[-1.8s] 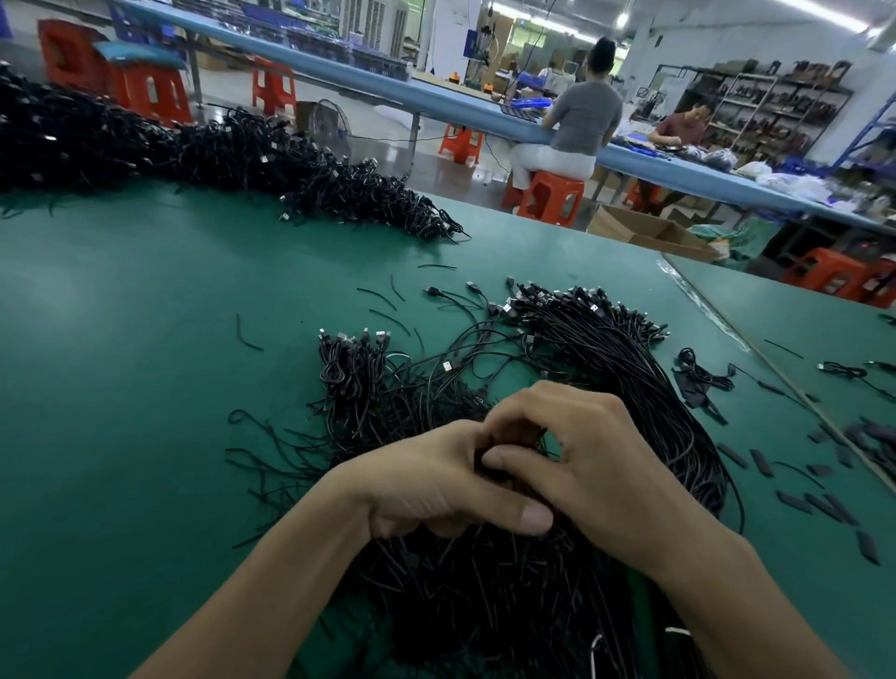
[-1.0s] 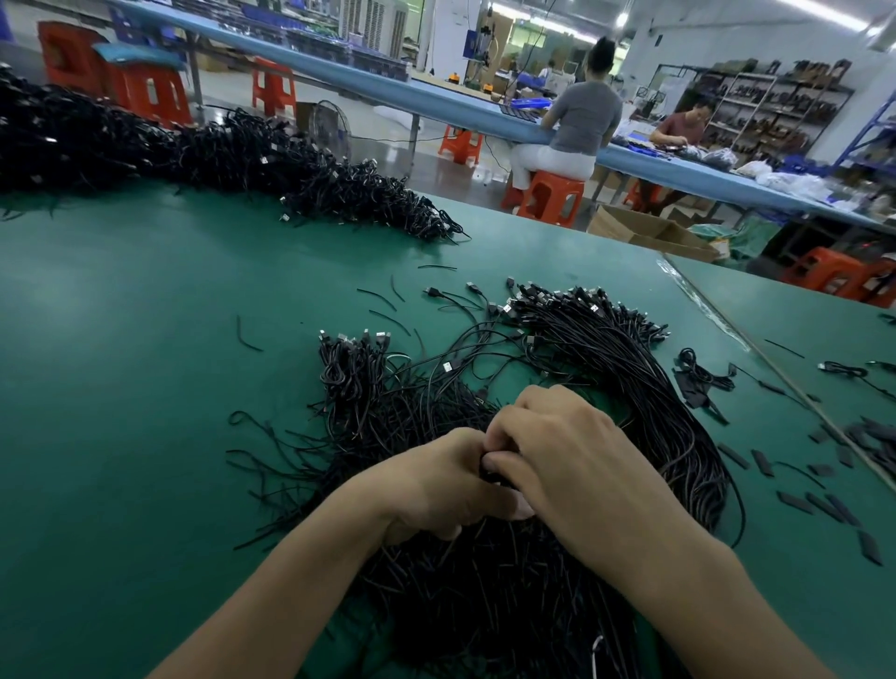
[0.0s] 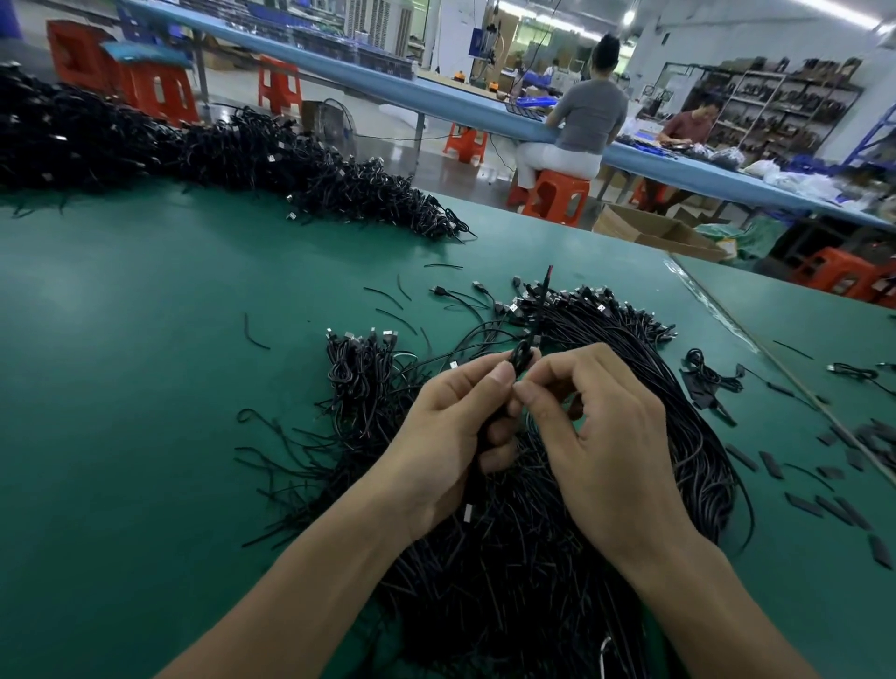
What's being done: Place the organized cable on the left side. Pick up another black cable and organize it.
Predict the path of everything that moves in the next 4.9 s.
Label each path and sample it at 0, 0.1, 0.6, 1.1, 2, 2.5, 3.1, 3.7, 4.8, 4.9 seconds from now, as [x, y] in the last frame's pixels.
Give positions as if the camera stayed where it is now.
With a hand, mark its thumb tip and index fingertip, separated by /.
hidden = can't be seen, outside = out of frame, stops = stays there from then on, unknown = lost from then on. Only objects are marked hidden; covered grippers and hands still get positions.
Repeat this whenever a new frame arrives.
black USB cable: [507, 385] [508, 386] [507, 385] [521, 378] [532, 417] [514, 392] [521, 393] [533, 393] [383, 347] [379, 346]
left hand: [517, 372]/[543, 367] [519, 377]/[542, 367] [523, 379]/[542, 386] [527, 387]/[519, 378] [542, 396]/[538, 384] [492, 370]/[509, 367] [527, 410]/[498, 402] [545, 436]/[538, 389] [380, 348]/[367, 359] [368, 344]/[359, 351]
right hand: [523, 385]/[523, 394] [523, 386]/[523, 384] [525, 389]/[521, 386] [535, 378]/[534, 388] [526, 400]/[515, 415] [517, 407]/[510, 419] [525, 400]/[520, 408] [526, 415]/[518, 435] [604, 475]/[609, 458] [607, 473]/[610, 467]

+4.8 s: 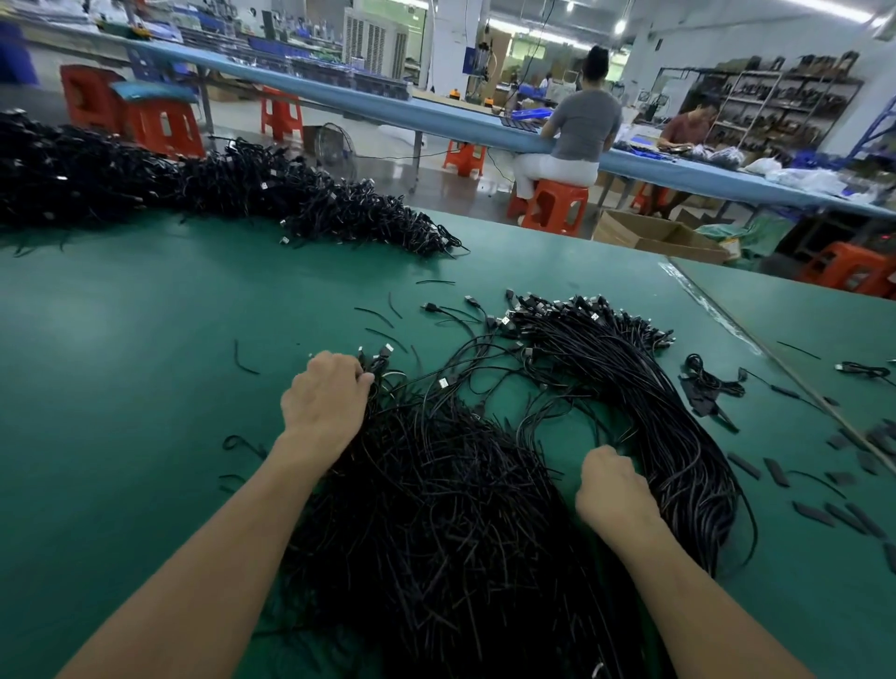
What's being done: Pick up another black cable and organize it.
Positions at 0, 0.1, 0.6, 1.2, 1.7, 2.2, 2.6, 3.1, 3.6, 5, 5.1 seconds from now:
black USB cable: hidden hidden [558, 408] [522, 395] [532, 434] [529, 409] [459, 467] [498, 434] [449, 425] [464, 481] [457, 487]
left hand: [366, 369]/[354, 380] [354, 365]/[345, 373] [470, 392]/[462, 370] [466, 321]/[490, 355] [485, 327]/[457, 363] [505, 427]/[463, 487] [452, 357]/[499, 378] [502, 404]/[500, 495] [454, 369]/[488, 376] [510, 429]/[462, 498] [508, 434]/[460, 502]
right hand: [597, 489]/[603, 471] [600, 487]/[604, 480] [577, 407]/[572, 437] [585, 413]/[617, 468] [598, 472]/[598, 466] [567, 397]/[551, 416] [466, 456]/[465, 496] [504, 417]/[510, 422] [464, 451]/[479, 488] [487, 474]/[508, 468] [492, 476]/[508, 473]

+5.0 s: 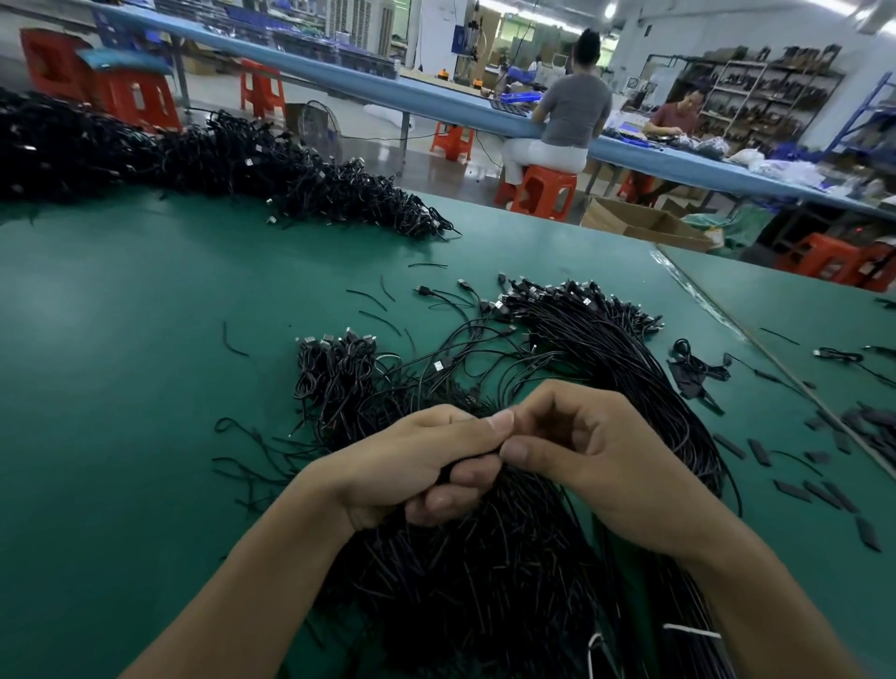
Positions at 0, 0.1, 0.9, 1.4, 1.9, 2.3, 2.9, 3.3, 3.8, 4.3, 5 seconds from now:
black USB cable: [469, 459] [462, 465] [468, 445] [414, 387] [472, 414] [482, 414] [457, 394] [443, 388] [454, 469] [484, 451] [480, 454]
black twist tie: hidden hidden hidden [495, 514] [530, 362] [493, 386] [463, 397] [452, 405] hidden hidden hidden
left hand: [514, 407]/[467, 476] [513, 413]/[465, 480] [483, 372]/[497, 462] [397, 321]/[426, 406] [474, 372]/[495, 438] [479, 357]/[521, 365] [438, 339]/[489, 359] [426, 328]/[487, 377] [490, 395]/[472, 473] [533, 523]/[507, 507] [510, 485]/[507, 478]
right hand: [492, 452]/[513, 446] [497, 454]/[512, 451] [474, 412]/[486, 415] [486, 506]/[511, 523] [522, 373]/[515, 382] [490, 407]/[464, 387] [476, 401]/[466, 398] [464, 410]/[452, 410] [468, 451]/[471, 450] [469, 450]/[455, 406] [487, 447]/[480, 451]

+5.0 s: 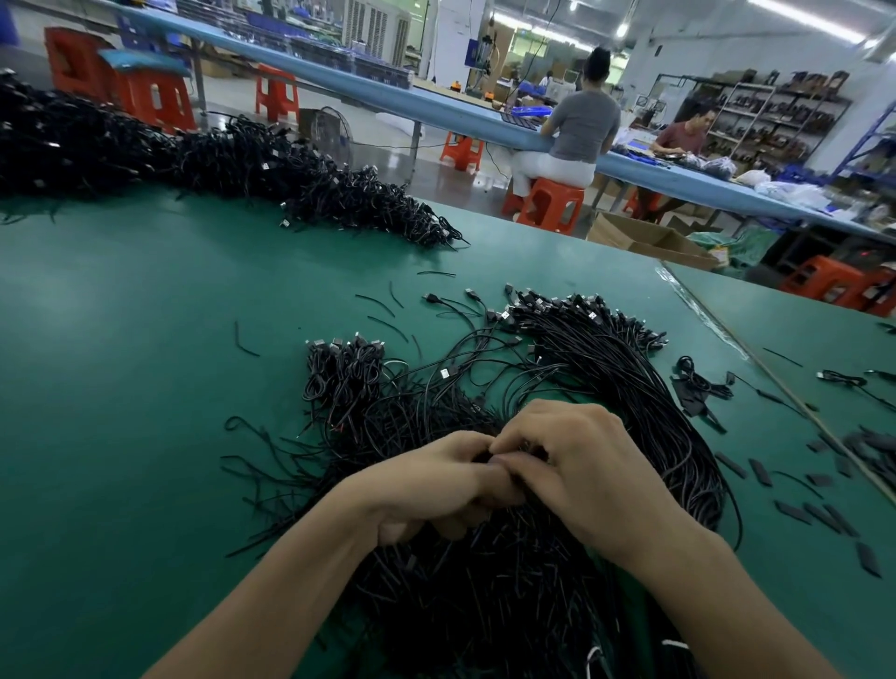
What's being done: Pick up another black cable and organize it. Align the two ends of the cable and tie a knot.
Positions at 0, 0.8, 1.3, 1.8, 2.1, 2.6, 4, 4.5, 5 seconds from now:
black USB cable: [487, 462] [502, 449] [496, 429] [495, 416] [491, 425] [480, 436] [504, 372] [507, 404] [493, 394]
left hand: [516, 494]/[513, 487] [510, 424]/[524, 453] [500, 415]/[514, 436] [497, 400]/[515, 421] [501, 406]/[520, 432] [497, 403]/[503, 429] [483, 387]/[488, 375] [527, 415]/[502, 384] [467, 362]/[493, 365]
right hand: [494, 455]/[488, 459] [510, 429]/[504, 428] [511, 443]/[511, 431] [513, 433]/[521, 411] [502, 427]/[510, 417] [499, 426]/[504, 425] [505, 374]/[498, 383] [515, 389]/[506, 399] [495, 407]/[488, 419]

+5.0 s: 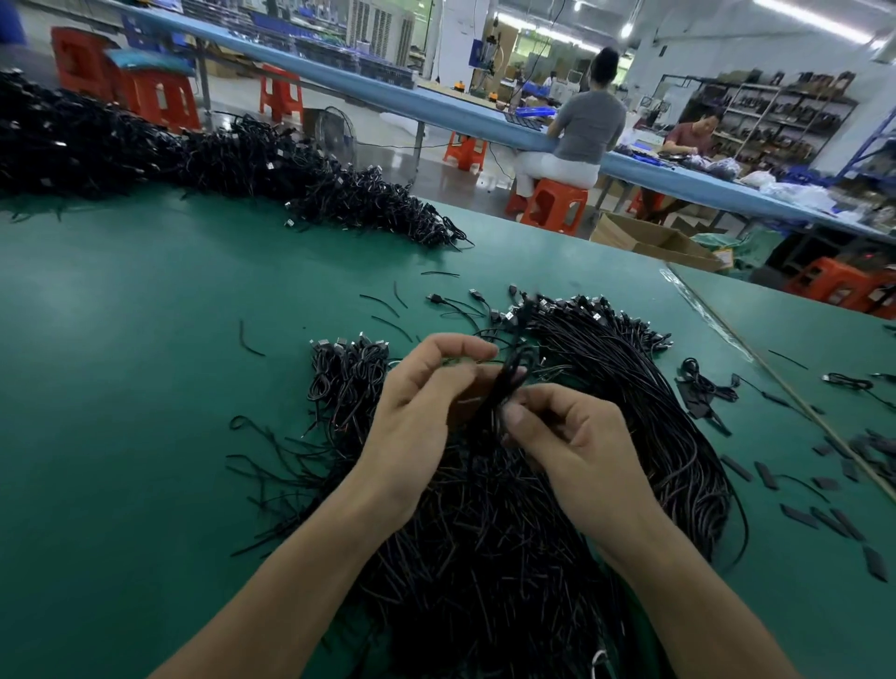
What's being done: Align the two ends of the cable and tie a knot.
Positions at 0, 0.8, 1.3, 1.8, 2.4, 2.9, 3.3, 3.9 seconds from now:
black USB cable: [500, 395] [499, 396] [533, 409] [372, 349] hidden hidden hidden hidden
black USB cable: hidden hidden hidden hidden [517, 424] [517, 359] [506, 377] [540, 401]
left hand: [473, 362]/[499, 365] [478, 371]/[490, 369] [521, 436]/[530, 391] [371, 353]/[363, 340] [421, 371]/[410, 366] [533, 414]/[539, 353] [419, 294]/[446, 312] [543, 365]/[544, 370]
right hand: [501, 408]/[494, 420] [508, 401]/[501, 414] [522, 426]/[526, 446] [563, 479]/[555, 466] [513, 428]/[531, 452] [510, 377]/[494, 385] [620, 409]/[651, 466] [551, 393]/[522, 417]

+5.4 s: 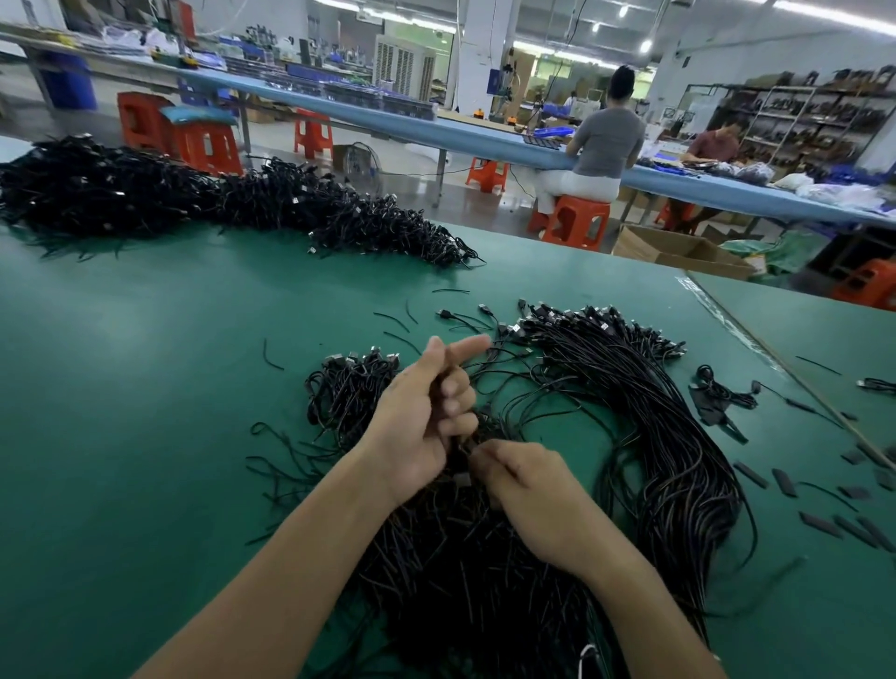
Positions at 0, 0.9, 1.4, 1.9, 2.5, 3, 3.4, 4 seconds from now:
black USB cable: [451, 434] [467, 415] [447, 424] [489, 466] [480, 461] [484, 454] [447, 403] [461, 415]
left hand: [446, 342]/[496, 349] [466, 352]/[502, 360] [482, 350]/[494, 404] [507, 423]/[508, 493] [515, 419]/[492, 482] [502, 392]/[506, 481] [438, 366]/[440, 433] [464, 371]/[466, 445]
right hand: [471, 452]/[463, 491] [482, 451]/[471, 475] [495, 415]/[490, 455] [494, 454]/[502, 466] [505, 445]/[518, 448] [493, 425]/[507, 428] [502, 516]/[523, 531] [550, 503]/[542, 513]

